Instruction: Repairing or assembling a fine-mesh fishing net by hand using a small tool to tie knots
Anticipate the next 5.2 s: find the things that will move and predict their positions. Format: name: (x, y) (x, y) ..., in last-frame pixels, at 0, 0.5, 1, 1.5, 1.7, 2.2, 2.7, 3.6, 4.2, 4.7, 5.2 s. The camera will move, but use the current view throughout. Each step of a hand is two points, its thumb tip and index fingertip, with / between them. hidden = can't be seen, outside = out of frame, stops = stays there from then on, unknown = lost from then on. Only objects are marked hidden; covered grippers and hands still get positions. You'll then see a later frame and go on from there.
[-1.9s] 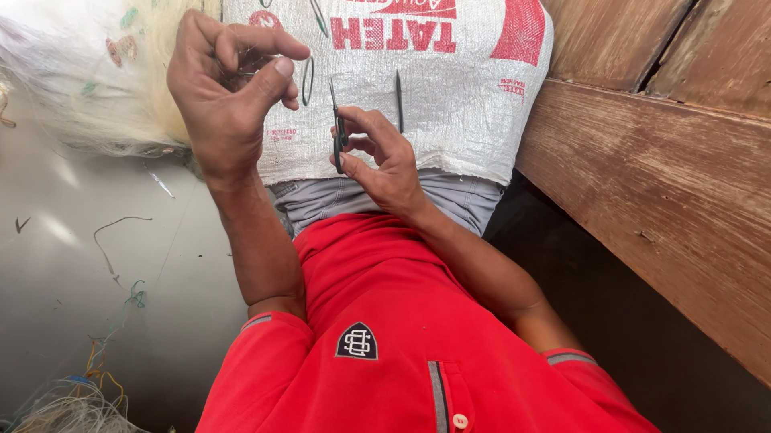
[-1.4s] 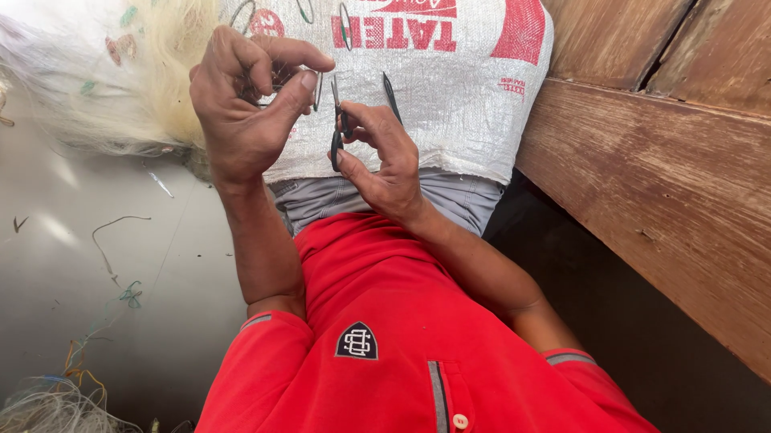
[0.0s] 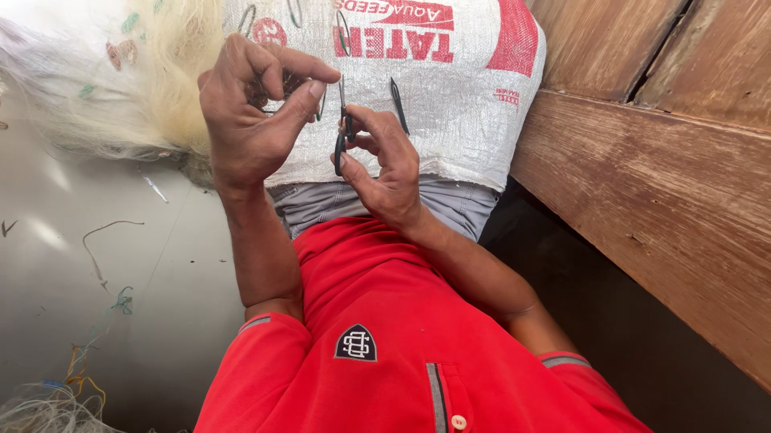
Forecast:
small black-handled scissors: (343, 127) (341, 123) (328, 138) (340, 125) (338, 128) (335, 130) (334, 130) (338, 133) (340, 139) stops
fine-mesh fishing net with rings: (287, 89) (280, 90) (269, 102) (276, 85) (275, 85) (272, 85) (271, 87) (273, 87) (277, 91) stops
left hand: (319, 90)/(270, 92) (319, 93)/(274, 97) (305, 95)/(264, 120) (311, 74)/(272, 100) (309, 74)/(273, 95) (313, 77)/(271, 93) (311, 77)/(269, 96) (314, 80)/(272, 99) (316, 82)/(274, 101) (316, 82)/(273, 105) (316, 85)/(274, 108)
right hand: (338, 158)/(346, 108) (337, 155)/(348, 103) (321, 162)/(336, 108) (331, 150)/(346, 100) (332, 151)/(346, 102) (329, 151)/(343, 102) (325, 153)/(340, 102) (330, 152)/(341, 107) (331, 155)/(339, 112) stops

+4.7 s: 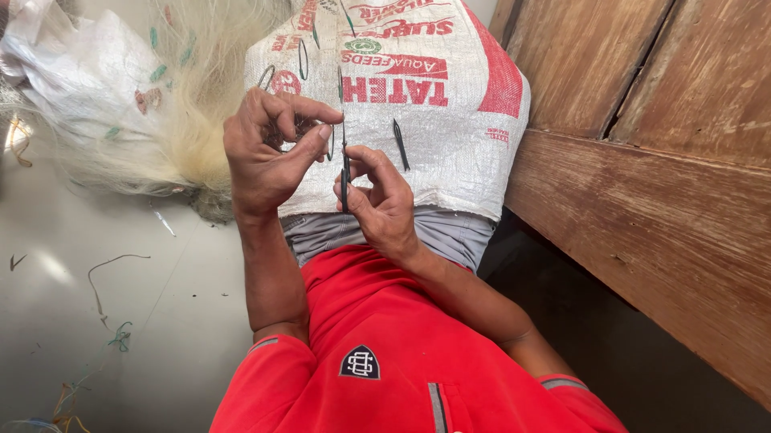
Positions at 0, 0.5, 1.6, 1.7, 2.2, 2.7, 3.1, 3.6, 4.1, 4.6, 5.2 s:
small black-handled scissors: (346, 168) (345, 171) (350, 140) (348, 138) (340, 134) (338, 134) (337, 133) (394, 129) (423, 147) (427, 154) (427, 154)
fine-mesh fishing net with rings: (293, 127) (293, 129) (260, 128) (261, 128) (271, 133) (272, 134) (271, 134) (275, 128) (279, 136) (294, 140) (304, 149)
left hand: (326, 120)/(289, 139) (326, 123)/(290, 142) (287, 125)/(250, 138) (290, 127)/(255, 141) (307, 134)/(277, 149) (311, 138)/(282, 150) (311, 135)/(282, 150) (302, 131)/(265, 132) (278, 128)/(254, 114) (287, 132)/(268, 122) (269, 136)/(283, 124)
right hand: (337, 183)/(345, 146) (339, 185)/(347, 151) (347, 161)/(357, 122) (346, 162)/(356, 122) (340, 158)/(350, 117) (336, 159)/(348, 118) (336, 158)/(348, 120) (385, 140)/(398, 111) (425, 157)/(431, 154) outside (400, 132)/(379, 131)

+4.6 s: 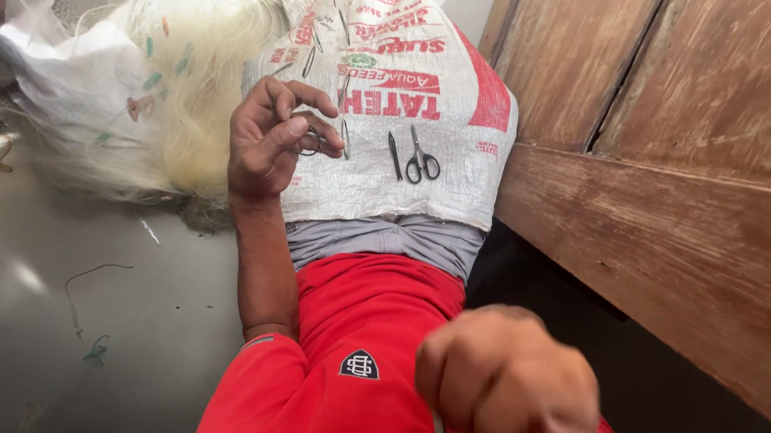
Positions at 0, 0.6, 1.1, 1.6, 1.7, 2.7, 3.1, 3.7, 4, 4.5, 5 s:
fine-mesh fishing net with rings: (307, 135) (316, 144) (341, 121) (347, 116) (343, 115) (335, 111) (326, 106) (311, 103) (309, 107) (307, 107) (310, 113)
left hand: (301, 127)/(284, 117) (285, 129)/(297, 120) (317, 95)/(316, 119) (339, 95)/(333, 110) (332, 93)/(328, 102) (329, 95)/(334, 92) (343, 95)/(328, 94) (329, 92)/(311, 95) (315, 87)/(297, 83) (318, 93)/(299, 86) (321, 103)/(305, 94)
right hand: (509, 415)/outside (404, 136)/(383, 137) (440, 101)/(442, 106) (438, 132)/(436, 128) (433, 135)/(433, 131) (416, 143)/(417, 137) (410, 137)/(411, 133) (399, 129)/(401, 126) (414, 132)/(416, 125) (402, 169)/(410, 164) (400, 167)/(404, 168)

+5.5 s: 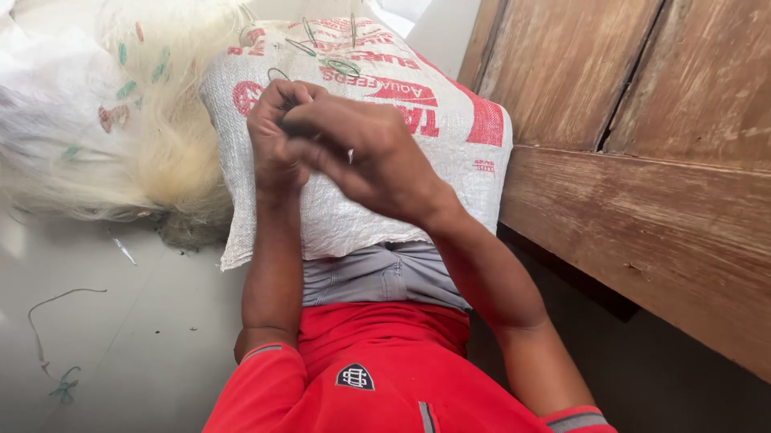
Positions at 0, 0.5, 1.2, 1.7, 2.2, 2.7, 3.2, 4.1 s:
black netting needle: (295, 126) (344, 113) (344, 112) (340, 109) (361, 111) (421, 126) (470, 145) (495, 141)
left hand: (321, 140)/(306, 103) (316, 117)/(299, 105) (315, 111)/(294, 104) (318, 114)/(296, 104) (315, 115)/(291, 108) (316, 117)/(292, 109) (312, 115)/(288, 107) (308, 115)/(284, 107)
right hand: (286, 156)/(290, 139) (342, 146)/(341, 135) (344, 141)/(348, 134) (338, 133)/(339, 128) (362, 128)/(359, 125) (437, 135)/(435, 125) (489, 143)/(487, 138) (519, 136)/(517, 131)

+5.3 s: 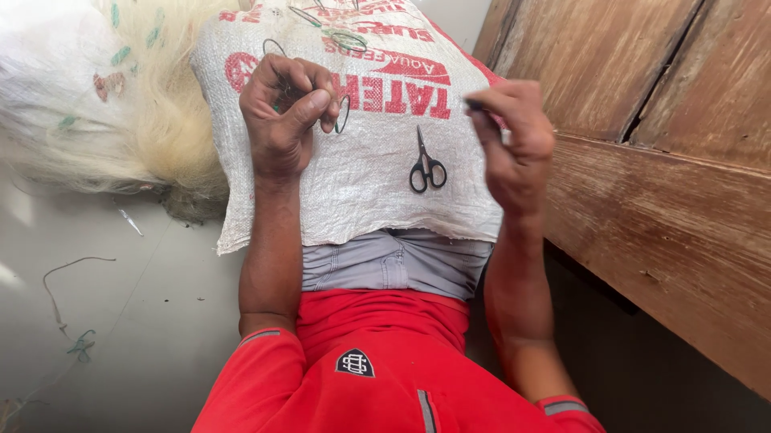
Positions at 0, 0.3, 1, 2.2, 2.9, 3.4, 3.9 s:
black netting needle: (479, 111) (357, 87) (327, 88) (356, 92) (457, 117) (425, 159) (440, 129)
left hand: (326, 98)/(301, 88) (322, 103)/(297, 91) (331, 105)/(309, 88) (314, 98)/(293, 87) (311, 96)/(290, 87) (316, 97)/(294, 86) (306, 90)/(286, 85)
right hand: (471, 110)/(464, 98) (371, 93)/(351, 81) (344, 93)/(332, 50) (352, 105)/(364, 58) (447, 128)/(436, 106) (409, 168)/(398, 163) (420, 140)/(410, 135)

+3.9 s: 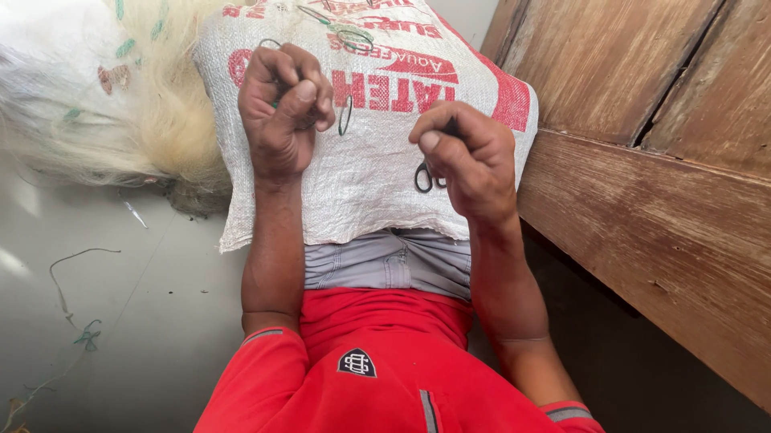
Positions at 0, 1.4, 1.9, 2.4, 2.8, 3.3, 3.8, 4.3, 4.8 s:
black netting needle: (448, 130) hidden (339, 83) (331, 83) (308, 88) (420, 50) (347, 77) (360, 84) (348, 77)
fine-mesh fishing net with rings: (289, 91) (280, 93) (281, 87) (286, 92) (284, 89) (298, 94) (303, 101) stops
left hand: (309, 88)/(289, 83) (311, 85)/(290, 83) (287, 74)/(275, 71) (307, 81)/(292, 77) (314, 89)/(304, 80) (295, 72)/(290, 71) (291, 72)/(290, 75) (296, 74)/(296, 78) (295, 73)/(297, 74)
right hand: (427, 141)/(417, 136) (332, 132)/(321, 110) (341, 91)/(328, 70) (333, 94)/(330, 83) (295, 96)/(282, 74) (430, 59)/(433, 35) (356, 82)/(338, 74) (360, 89)/(356, 81) (348, 83)/(346, 75)

